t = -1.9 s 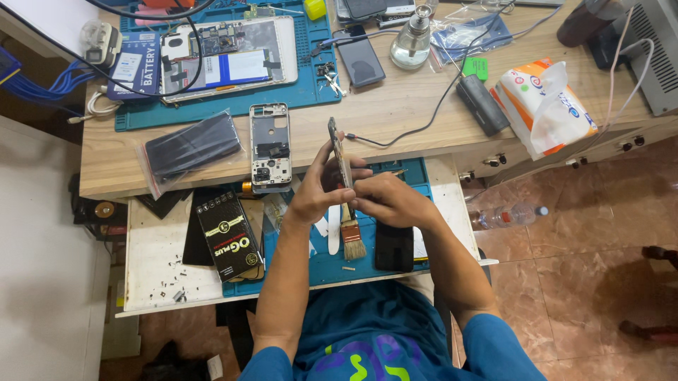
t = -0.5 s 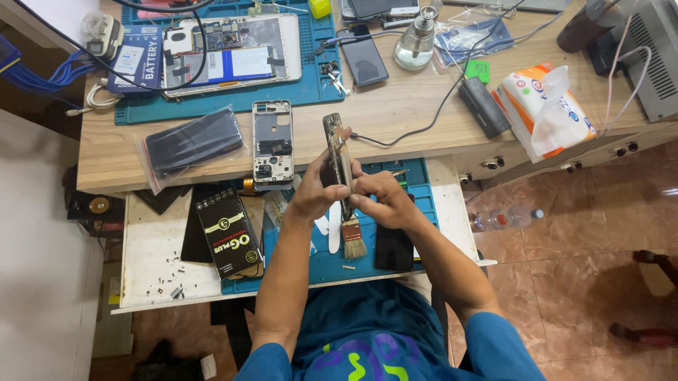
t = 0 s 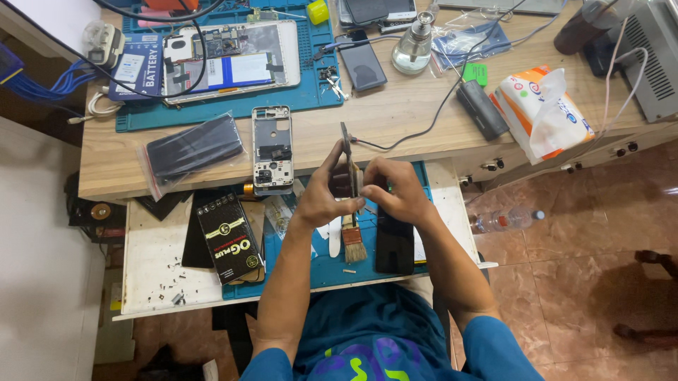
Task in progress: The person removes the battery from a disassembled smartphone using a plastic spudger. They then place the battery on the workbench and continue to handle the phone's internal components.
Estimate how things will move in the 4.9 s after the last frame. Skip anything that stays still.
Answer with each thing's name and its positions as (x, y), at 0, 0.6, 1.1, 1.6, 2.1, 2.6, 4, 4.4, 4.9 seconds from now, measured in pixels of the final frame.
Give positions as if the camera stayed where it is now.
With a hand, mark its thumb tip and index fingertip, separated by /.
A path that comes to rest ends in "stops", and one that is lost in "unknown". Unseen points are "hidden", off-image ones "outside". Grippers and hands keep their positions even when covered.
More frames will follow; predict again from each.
opened smartphone with exposed circuit board: (350, 169) (357, 181) (356, 181) (359, 177) (354, 174) (353, 171) (340, 161) (355, 175) (352, 184)
left hand: (366, 211)/(349, 143) (366, 224)/(370, 155) (364, 229)/(374, 158) (369, 216)/(372, 153) (368, 216)/(365, 149) (370, 215)/(360, 146) (357, 185)/(325, 139) (354, 189)/(364, 157) (349, 192)/(365, 171)
right hand: (360, 192)/(366, 191) (367, 191)/(373, 209) (366, 194)/(374, 211) (367, 187)/(372, 201) (361, 183)/(370, 206) (360, 185)/(367, 204) (355, 192)/(351, 177) (365, 184)/(358, 168) (373, 186)/(360, 181)

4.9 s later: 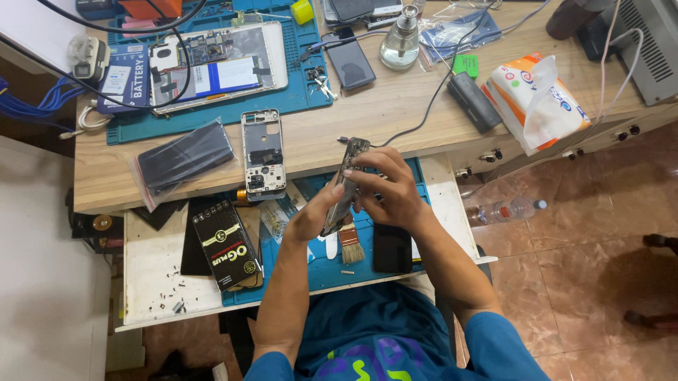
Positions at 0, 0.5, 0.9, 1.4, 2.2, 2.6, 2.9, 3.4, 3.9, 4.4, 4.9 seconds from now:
opened smartphone with exposed circuit board: (343, 186) (342, 198) (343, 192) (334, 192) (336, 206) (336, 206) (332, 188) (326, 169) (325, 169) (324, 168) (292, 163)
silver phone battery with yellow edges: hidden hidden hidden (338, 196) (338, 193) (338, 192) (338, 191) (344, 179) (349, 174) (353, 172) (381, 155)
left hand: (341, 193)/(358, 171) (349, 192)/(371, 183) (345, 193)/(367, 185) (332, 192)/(356, 206) (343, 196)/(359, 209) (345, 198)/(362, 207) (334, 188)/(358, 188) (330, 178)/(339, 152) (331, 176)/(333, 147) (322, 180)/(334, 157) (274, 169)/(306, 151)
right hand: (362, 188)/(348, 184) (346, 208)/(349, 187) (340, 220)/(350, 187) (331, 215)/(338, 195) (330, 218)/(348, 198) (332, 225)/(350, 198) (333, 215)/(355, 196) (348, 189)/(353, 161) (355, 183)/(360, 145) (366, 178)/(363, 145) (393, 159)/(397, 124)

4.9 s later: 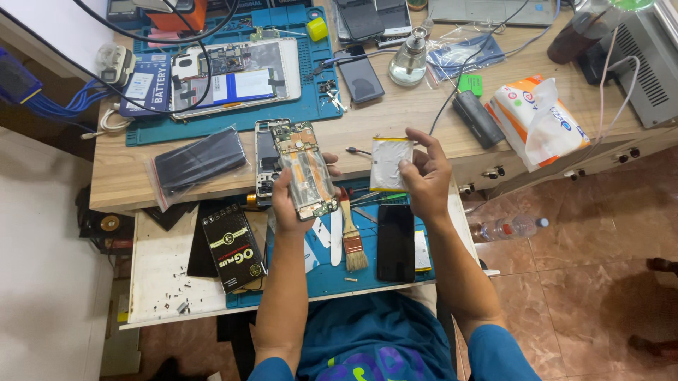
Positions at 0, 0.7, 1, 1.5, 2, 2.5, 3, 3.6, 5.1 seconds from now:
opened smartphone with exposed circuit board: (305, 169) (314, 173) (315, 173) (311, 171) (316, 172) (332, 173) (337, 173) (336, 171) (328, 167)
silver phone battery with yellow edges: (391, 164) (391, 144) (394, 135) (396, 131) (387, 129) stops
clear plastic film: (307, 178) (316, 180) (316, 180) (312, 179) (319, 180) (334, 180) (340, 180) (340, 178) (346, 178)
left hand: (288, 174)/(319, 158) (283, 174)/(327, 161) (279, 171)/(331, 158) (278, 171)/(326, 155) (276, 170)/(331, 156) (307, 168)/(345, 156) (313, 173)/(345, 160) (316, 169)/(347, 159) (310, 178)/(337, 157)
right hand: (402, 168)/(406, 135) (408, 151)/(416, 127) (400, 151)/(428, 117) (401, 145)/(409, 132) (398, 132)/(406, 130) (372, 160)/(370, 156) (354, 173)/(355, 163) (361, 163)/(360, 163) (361, 178)/(363, 187)

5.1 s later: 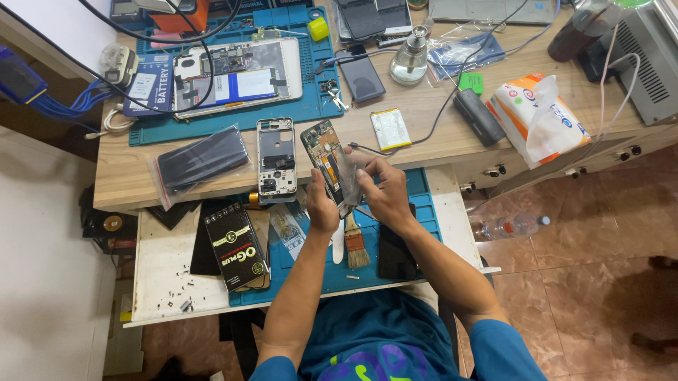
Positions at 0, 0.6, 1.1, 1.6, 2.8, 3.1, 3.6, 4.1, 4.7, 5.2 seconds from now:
clear plastic film: (349, 177) (353, 173) (366, 164) (377, 142) (360, 138) (360, 137) (351, 134) stops
left hand: (313, 177)/(340, 156) (319, 184)/(308, 169) (304, 173)/(330, 151) (297, 167)/(327, 151) (302, 166)/(337, 152) (304, 166)/(338, 153) (301, 167)/(332, 151) (314, 167)/(347, 158) (318, 172)/(348, 161) (309, 166)/(348, 153)
right hand: (364, 176)/(365, 186) (367, 174)/(371, 184) (373, 158)/(373, 167) (393, 146)/(393, 152) (378, 154)/(370, 147) (375, 151)/(372, 145) (367, 164)/(366, 151) (347, 186)/(351, 156) (345, 178)/(350, 157) (349, 183)/(349, 147)

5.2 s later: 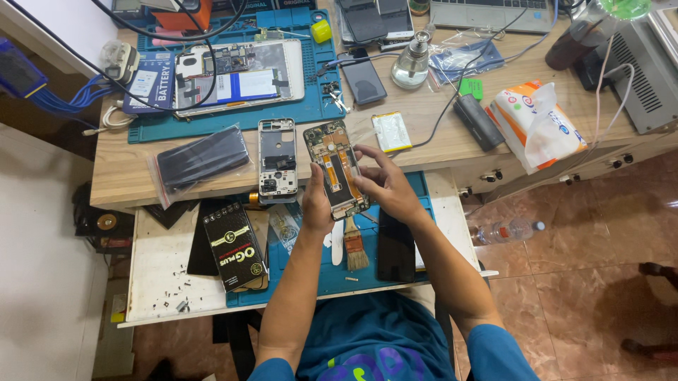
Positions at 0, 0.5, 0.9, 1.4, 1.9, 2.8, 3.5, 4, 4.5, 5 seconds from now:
opened smartphone with exposed circuit board: (337, 169) (331, 175) (343, 186) (353, 193) (354, 195) (353, 195) (355, 193) (350, 193) (354, 177) (354, 173)
left hand: (312, 168)/(351, 155) (341, 171)/(329, 161) (354, 183)/(349, 170) (364, 191)/(361, 177) (367, 194)/(364, 180) (366, 193)/(364, 178) (357, 184)/(359, 180) (351, 178)/(352, 185) (356, 179)/(351, 177) (351, 181)/(354, 169)
right hand: (351, 185)/(352, 149) (351, 200)/(352, 156) (363, 177)/(363, 149) (363, 183)/(360, 149) (365, 188)/(360, 154) (359, 182)/(358, 167) (363, 176)/(367, 182) (360, 174)/(363, 185) (362, 172)/(362, 165) (367, 168)/(372, 150)

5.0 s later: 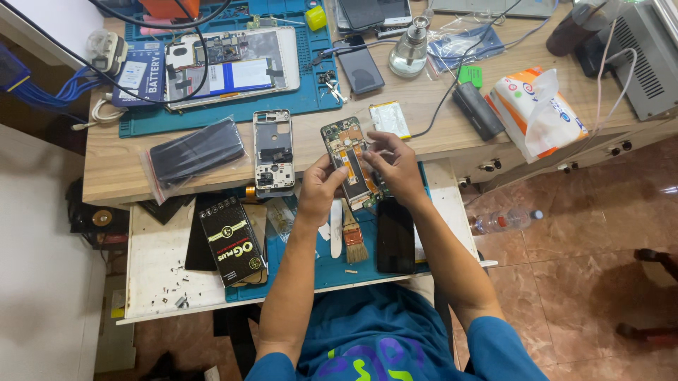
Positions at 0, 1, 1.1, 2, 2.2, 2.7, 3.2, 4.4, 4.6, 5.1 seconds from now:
opened smartphone with exposed circuit board: (352, 164) (362, 165) (362, 167) (360, 168) (359, 169) (340, 157) (329, 147) stops
left hand: (349, 172)/(352, 161) (360, 177)/(366, 167) (361, 177)/(367, 167) (356, 175)/(360, 164) (354, 175)/(358, 163) (338, 166)/(339, 152) (333, 159)/(328, 143) (334, 160)/(309, 138) stops
right hand: (365, 159)/(370, 141) (360, 165)/(360, 157) (360, 166)/(361, 157) (360, 167)/(364, 166) (354, 171)/(356, 174) (364, 170)/(362, 167) (337, 195)/(344, 171) (347, 184)/(341, 161) (348, 180)/(339, 164) (351, 180)/(341, 163)

